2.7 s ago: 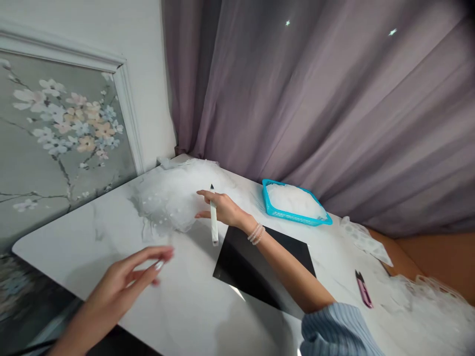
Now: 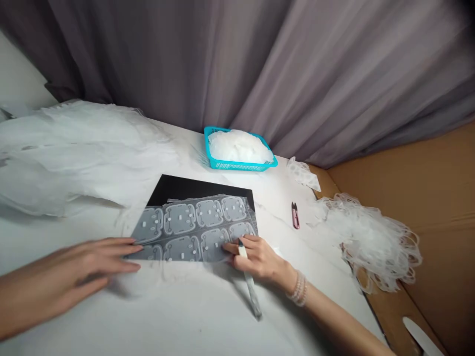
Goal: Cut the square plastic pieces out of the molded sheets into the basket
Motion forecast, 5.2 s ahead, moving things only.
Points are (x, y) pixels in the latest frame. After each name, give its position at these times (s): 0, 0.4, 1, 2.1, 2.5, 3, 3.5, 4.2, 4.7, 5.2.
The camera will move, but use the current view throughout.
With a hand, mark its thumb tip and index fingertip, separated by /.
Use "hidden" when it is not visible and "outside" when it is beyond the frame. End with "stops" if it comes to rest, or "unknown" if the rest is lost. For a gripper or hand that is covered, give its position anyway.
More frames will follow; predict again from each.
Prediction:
white craft knife: (249, 278) (260, 200) (265, 190) (253, 192) (261, 197) (249, 195) (244, 200) (230, 226) (246, 211) (237, 221)
translucent molded plastic sheet: (189, 233) (201, 235) (187, 226) (182, 228) (175, 229) stops
right hand: (233, 261)/(242, 268) (253, 197)/(261, 201) (248, 188)/(260, 187) (251, 181)/(256, 187) (238, 186)/(232, 187) (225, 194)/(220, 198) (220, 197)/(216, 199) (221, 207)/(214, 199) (223, 201)/(218, 200) (220, 204)/(215, 204)

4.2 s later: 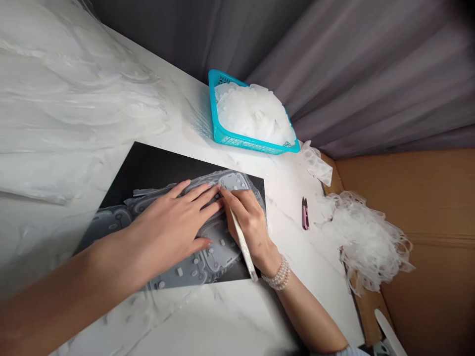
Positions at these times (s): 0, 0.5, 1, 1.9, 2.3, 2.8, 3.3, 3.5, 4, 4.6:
white craft knife: (240, 235) (266, 218) (251, 230) (340, 201) (357, 204) (316, 226) (276, 228) (292, 211) (382, 274) (388, 273)
translucent molded plastic sheet: (152, 240) (152, 240) (152, 240) (159, 247) (170, 251) (173, 251) (168, 248) (173, 247) (177, 253) (177, 253)
square translucent plastic piece: hidden hidden hidden (289, 186) (280, 189) (239, 211) (231, 185) (236, 181) (269, 206) (271, 212)
left hand: (211, 240)/(219, 203) (212, 241)/(221, 202) (212, 241)/(218, 207) (210, 239)/(221, 205) (245, 193)/(238, 208) (262, 212)/(256, 214) (247, 177)/(245, 179) (248, 161)/(249, 163) (271, 188)/(284, 190) (273, 196)/(287, 191)
right hand: (227, 205)/(218, 191) (232, 197)/(224, 195) (226, 202)/(218, 199) (314, 185)/(309, 183) (318, 189)/(306, 183) (263, 191)/(286, 204) (262, 192)/(277, 203) (275, 182)/(288, 197) (294, 212)/(335, 242) (299, 208)/(339, 236)

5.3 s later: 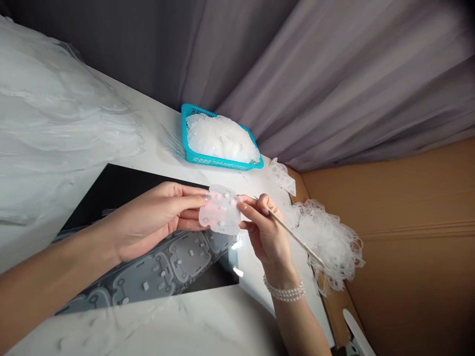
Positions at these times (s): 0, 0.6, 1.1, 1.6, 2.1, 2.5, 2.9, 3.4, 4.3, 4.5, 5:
white craft knife: (289, 232) (301, 239) (287, 185) (289, 165) (252, 250) (244, 253) (236, 289) (206, 303) (321, 258) (329, 279) (279, 265)
translucent molded plastic sheet: (145, 267) (145, 267) (145, 267) (131, 251) (127, 257) stops
square translucent plastic piece: (221, 210) (225, 212) (237, 162) hidden hidden hidden hidden hidden hidden hidden hidden
square translucent plastic piece: hidden hidden hidden hidden (219, 232) (219, 232) (219, 232) (219, 232) (260, 239) (226, 252) (220, 250)
left hand: (219, 199)/(229, 196) (220, 195)/(232, 196) (205, 193)/(212, 193) (202, 258)/(215, 254) (195, 273)/(207, 246) (193, 279)/(207, 248) (192, 282)/(207, 248) (191, 276)/(201, 248) (234, 219)/(234, 239) (239, 230)/(236, 237) (232, 237)/(228, 236)
right hand: (241, 202)/(263, 214) (246, 203)/(268, 216) (258, 156)/(273, 171) (276, 146)/(260, 154) (220, 239)/(213, 238) (215, 241)/(206, 241) (214, 256)/(204, 252) (208, 258)/(197, 236) (292, 243)/(278, 237) (277, 234)/(268, 247) (238, 231)/(257, 246)

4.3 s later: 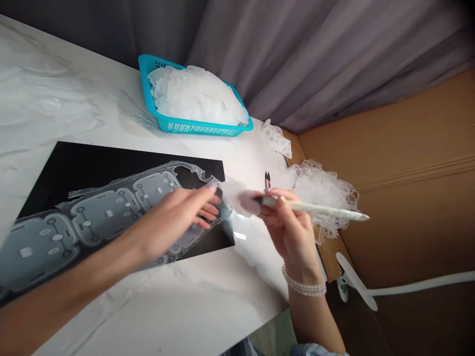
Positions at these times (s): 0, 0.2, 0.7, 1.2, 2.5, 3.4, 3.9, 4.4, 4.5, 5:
white craft knife: (312, 209) (319, 228) (268, 223) (261, 215) (265, 243) (235, 156) (215, 178) (224, 158) (246, 173) (192, 200)
translucent molded plastic sheet: (111, 235) (111, 235) (110, 237) (132, 238) (129, 238) (129, 238) (121, 247) (93, 256) (98, 253) (84, 268)
square translucent plastic piece: (240, 198) (206, 218) (202, 217) (180, 181) (219, 192) hidden hidden hidden hidden hidden
left hand: (214, 183)/(222, 206) (222, 195)/(224, 203) (217, 204)/(216, 204) (191, 163)/(188, 165) (211, 205)/(213, 209) (151, 161)/(158, 151) (154, 176)/(157, 179) (143, 186)/(156, 187) (144, 199)/(158, 196) (134, 223)/(151, 209)
right hand: (280, 199)/(265, 195) (263, 192)/(255, 207) (221, 196)/(245, 209) (233, 190)/(250, 199) (235, 208)/(261, 228) (221, 138)/(234, 148) (203, 166)/(213, 166) (215, 149)/(221, 151) (214, 153)/(207, 164) (151, 198)/(154, 203)

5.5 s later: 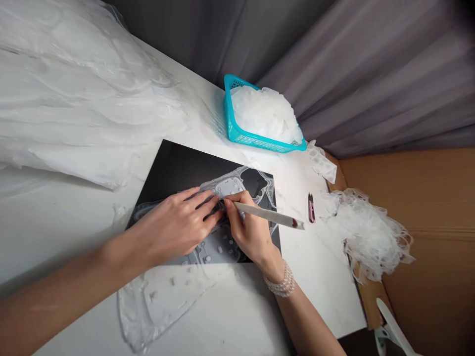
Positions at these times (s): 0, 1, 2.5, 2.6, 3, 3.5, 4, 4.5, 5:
white craft knife: (265, 214) (219, 254) (287, 217) (284, 217) (280, 205) (386, 261) (395, 245) (379, 228) (373, 241)
translucent molded plastic sheet: (186, 252) (186, 252) (196, 252) (195, 250) (193, 238) (206, 238) stops
square translucent plastic piece: (229, 190) (229, 190) (236, 213) (233, 209) (219, 177) (252, 203) (249, 207) (254, 199) (257, 199)
left hand: (210, 222)/(221, 210) (207, 217)/(214, 211) (245, 200)/(243, 204) (244, 198)/(242, 202) (221, 163)/(216, 175) (256, 182)/(255, 187) (255, 180)/(248, 185) (255, 198)/(270, 185) (244, 190)/(271, 193)
right hand: (227, 202)/(225, 205) (220, 212)/(210, 202) (248, 184)/(270, 195) (252, 184)/(271, 196) (263, 180)/(277, 191) (286, 204)/(323, 223) (290, 200)/(322, 217) (291, 189)/(319, 209) (290, 196)/(326, 212)

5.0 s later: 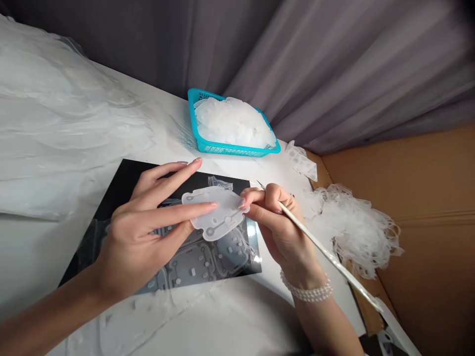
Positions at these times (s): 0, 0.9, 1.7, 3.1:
white craft knife: (319, 246) (253, 143) (250, 229) (258, 224)
translucent molded plastic sheet: (163, 262) (163, 262) (163, 270) (170, 230)
left hand: (193, 205)/(218, 206) (185, 193)/(192, 173) (212, 198)/(217, 200) (208, 250)/(220, 230)
right hand: (242, 206)/(279, 219) (246, 117)/(256, 130) (245, 202)/(253, 210) (226, 218)/(219, 221)

